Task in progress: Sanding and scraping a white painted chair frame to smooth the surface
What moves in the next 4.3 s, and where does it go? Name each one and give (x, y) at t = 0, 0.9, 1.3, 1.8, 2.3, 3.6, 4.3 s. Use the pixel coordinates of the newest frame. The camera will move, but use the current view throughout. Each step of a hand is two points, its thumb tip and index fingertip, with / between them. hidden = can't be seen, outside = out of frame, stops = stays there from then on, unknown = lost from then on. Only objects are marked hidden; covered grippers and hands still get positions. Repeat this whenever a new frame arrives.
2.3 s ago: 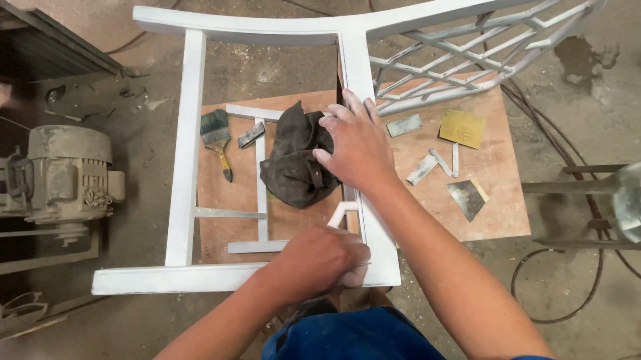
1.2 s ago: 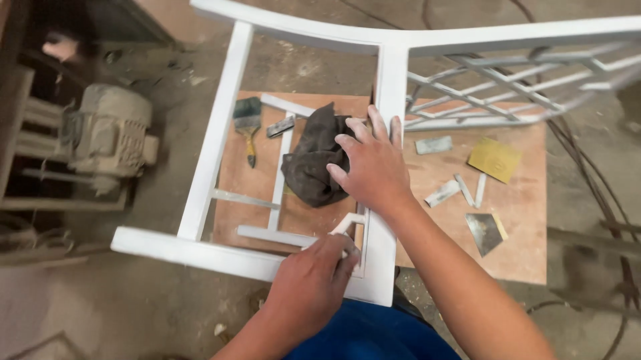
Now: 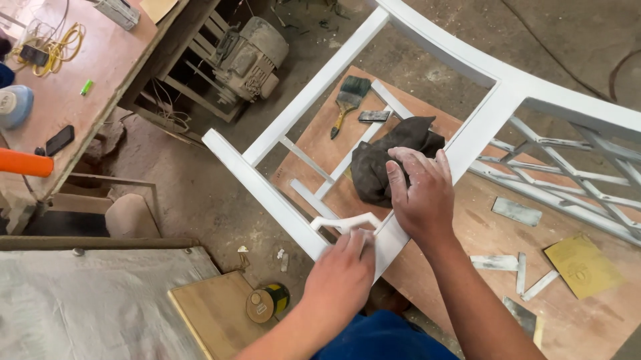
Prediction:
small folded sandpaper strip: hidden (380, 207) (372, 220) (373, 219) (370, 221) (382, 210) (384, 208)
left hand: (359, 262)/(366, 235) (370, 243)/(382, 215) (369, 247)/(380, 214) (381, 243)/(383, 211) (371, 244)/(380, 216) (372, 230)/(386, 221) (372, 229)/(380, 225)

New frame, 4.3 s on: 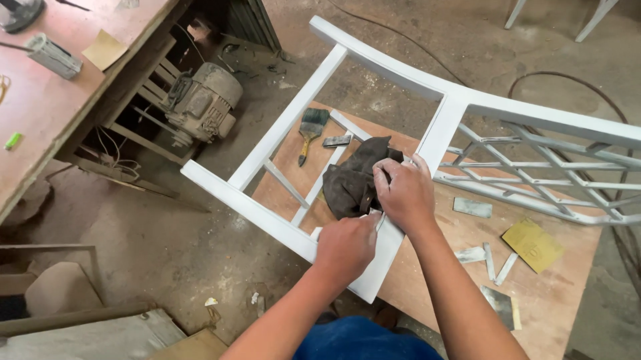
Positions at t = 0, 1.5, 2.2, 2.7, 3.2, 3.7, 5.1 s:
small folded sandpaper strip: (375, 213) (375, 214) (367, 210) (371, 218) (369, 215) (372, 214) (328, 209)
left hand: (369, 234)/(373, 231) (367, 238)/(376, 217) (364, 236)/(371, 215) (353, 246)/(374, 217) (352, 246)/(372, 218) (367, 238)/(377, 217) (348, 220)/(332, 222)
right hand: (375, 171)/(375, 173) (378, 166)/(378, 170) (380, 165)/(378, 168) (382, 165)/(377, 171) stops

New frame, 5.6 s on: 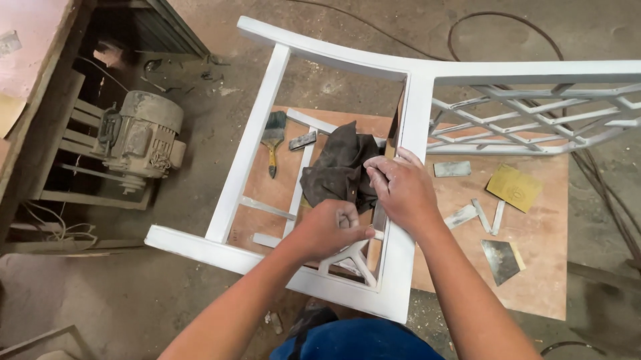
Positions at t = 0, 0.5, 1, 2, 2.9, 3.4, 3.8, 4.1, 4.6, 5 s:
small folded sandpaper strip: (344, 220) (326, 245) (333, 246) (315, 254) (311, 238) (337, 242) (357, 238) (359, 236) (358, 234) (337, 238)
left hand: (369, 234)/(352, 235) (343, 269)/(332, 258) (336, 275)/(328, 262) (330, 280)/(308, 264) (331, 264)/(309, 252) (355, 259)/(343, 250) (371, 248)/(362, 238) (371, 246)/(362, 236) (369, 246)/(363, 236) (334, 242)/(334, 236)

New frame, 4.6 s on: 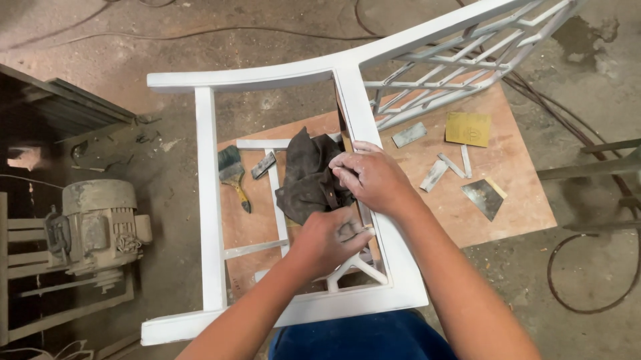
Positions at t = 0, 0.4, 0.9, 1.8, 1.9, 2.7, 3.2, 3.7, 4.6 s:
small folded sandpaper strip: (350, 231) (332, 245) (367, 234) (368, 230) (371, 229) (371, 228) (373, 228) (369, 229) (359, 247)
left hand: (364, 238)/(355, 231) (331, 250)/(328, 244) (358, 242)/(355, 243) (351, 228)/(345, 232) (353, 230)/(342, 233) (359, 226)/(352, 234) (357, 227)/(353, 232) (351, 223)/(361, 242) (345, 256)/(372, 246)
right hand: (334, 172)/(335, 168) (337, 169)/(337, 167) (337, 168)/(336, 165) (335, 162)/(337, 164) (338, 161)/(335, 162) (352, 161)/(348, 129) stops

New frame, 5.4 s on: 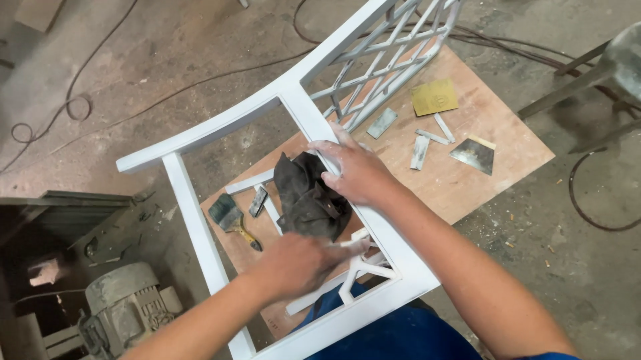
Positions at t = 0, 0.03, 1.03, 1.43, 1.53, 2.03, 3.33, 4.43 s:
small folded sandpaper strip: (355, 244) (352, 252) hidden hidden hidden hidden (373, 269) (353, 271)
left hand: (345, 263)/(368, 245) (343, 269)/(368, 249) (350, 268)/(358, 249) (345, 265)/(351, 254) (334, 273)/(358, 249) (361, 273)/(365, 275) (371, 308)/(371, 254) (353, 289)/(340, 285)

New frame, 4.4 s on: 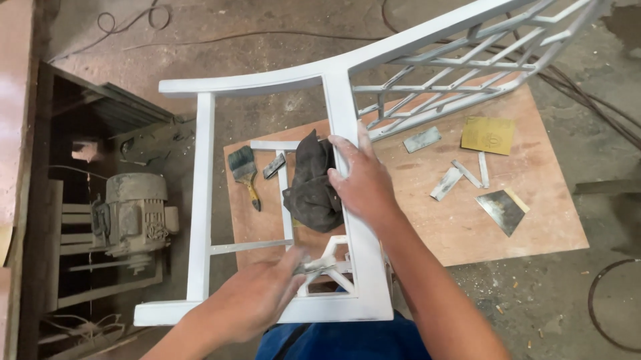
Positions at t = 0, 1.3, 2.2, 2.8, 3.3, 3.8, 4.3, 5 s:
small folded sandpaper strip: (312, 267) (337, 289) (342, 274) (331, 269) (334, 281) (332, 292) hidden hidden
left hand: (304, 283)/(295, 274) (347, 283)/(328, 290) (346, 279)/(331, 282) (343, 271)/(333, 277) (347, 282)/(341, 288) (354, 289)/(346, 290) (354, 294)/(349, 293) (348, 292)/(343, 297)

